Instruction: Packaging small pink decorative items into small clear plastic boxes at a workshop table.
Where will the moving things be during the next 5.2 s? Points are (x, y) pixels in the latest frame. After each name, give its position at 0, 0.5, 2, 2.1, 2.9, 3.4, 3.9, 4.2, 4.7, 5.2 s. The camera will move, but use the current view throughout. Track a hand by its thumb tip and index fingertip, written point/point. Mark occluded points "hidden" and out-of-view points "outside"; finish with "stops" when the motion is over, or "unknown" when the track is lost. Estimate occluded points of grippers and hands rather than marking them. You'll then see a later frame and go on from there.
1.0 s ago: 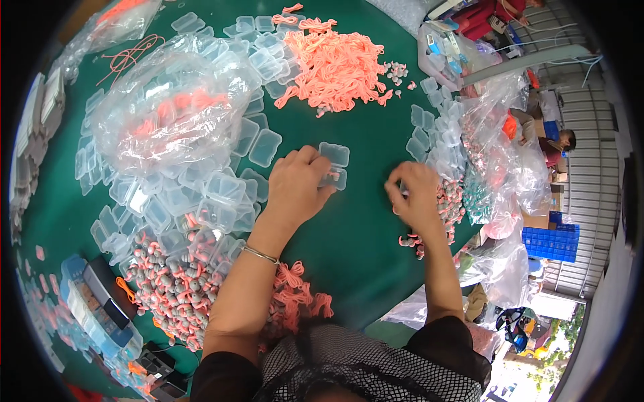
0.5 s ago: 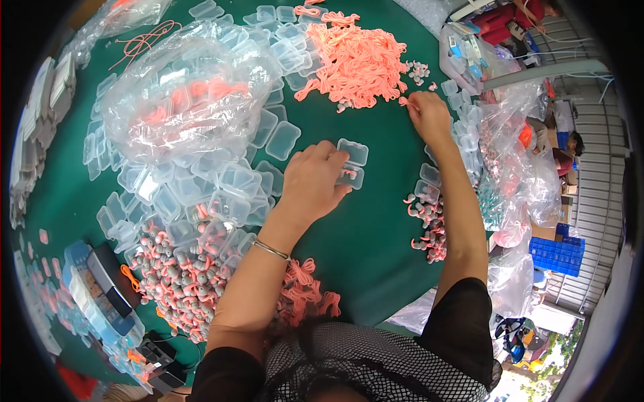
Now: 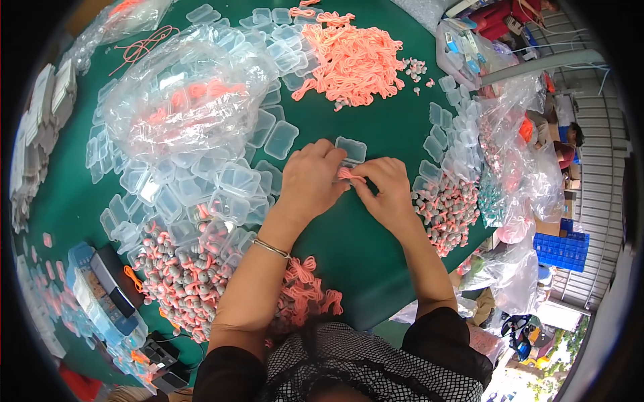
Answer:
clear hinged plastic box: (349, 161) (348, 160) (353, 167) (354, 164) (343, 180) (330, 197) (330, 197) (330, 197) (330, 197) hidden
pink cord bundle: (348, 175) (345, 178) (353, 167) (354, 164) (340, 186) (332, 199) (332, 199) (332, 199) (332, 199) hidden
clear hinged plastic box: (436, 114) (436, 114) (436, 114) (436, 114) (433, 113) (375, 161) (381, 164) (381, 164) (381, 164) (374, 159)
small gray and pink earplug: (417, 90) (417, 90) (417, 90) (417, 90) (417, 90) (417, 90) (420, 90) (418, 90) (395, 169) (379, 172)
small gray and pink earplug: (338, 106) (338, 106) (338, 106) (338, 106) (338, 106) (338, 106) (342, 106) (349, 121) (360, 147) (371, 172)
left hand: (343, 185)/(342, 157) (342, 185)/(342, 157) (353, 173)/(338, 170) (357, 170)/(341, 170) (346, 184)/(343, 174) (327, 155)/(332, 145) (324, 122)/(330, 110) (332, 113)/(339, 103) (331, 116)/(338, 110) (364, 173)/(363, 170)
right hand: (354, 179)/(357, 174) (356, 178)/(356, 170) (357, 170)/(359, 157) (358, 168)/(360, 155) (436, 124)/(437, 100) (390, 166)/(381, 166) (422, 90)/(420, 85) (416, 91)/(416, 87) (391, 170)/(394, 164) (373, 174)/(377, 169)

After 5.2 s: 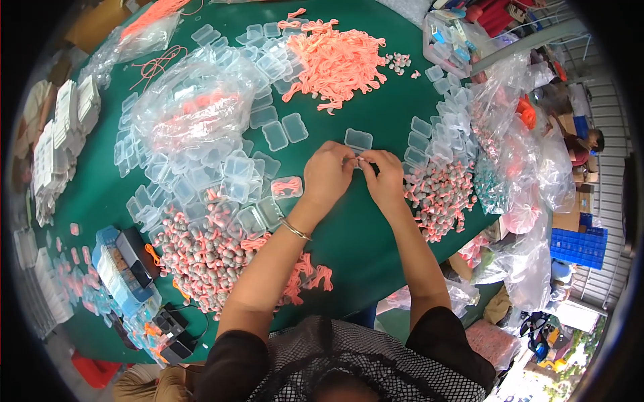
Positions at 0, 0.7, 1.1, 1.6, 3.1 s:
clear hinged plastic box: (357, 148) (352, 150) (356, 148) (354, 146) (347, 172)
pink cord bundle: (329, 106) (332, 108) (359, 120) (354, 155) (347, 172)
left hand: (352, 161)/(351, 159) (345, 161)/(342, 145) (347, 167)/(347, 147) (347, 166)/(347, 147) (308, 175)/(314, 151)
right hand: (361, 162)/(363, 157) (349, 127)/(348, 119) (367, 132)/(364, 123) (369, 164)/(358, 149) (345, 175)/(349, 163)

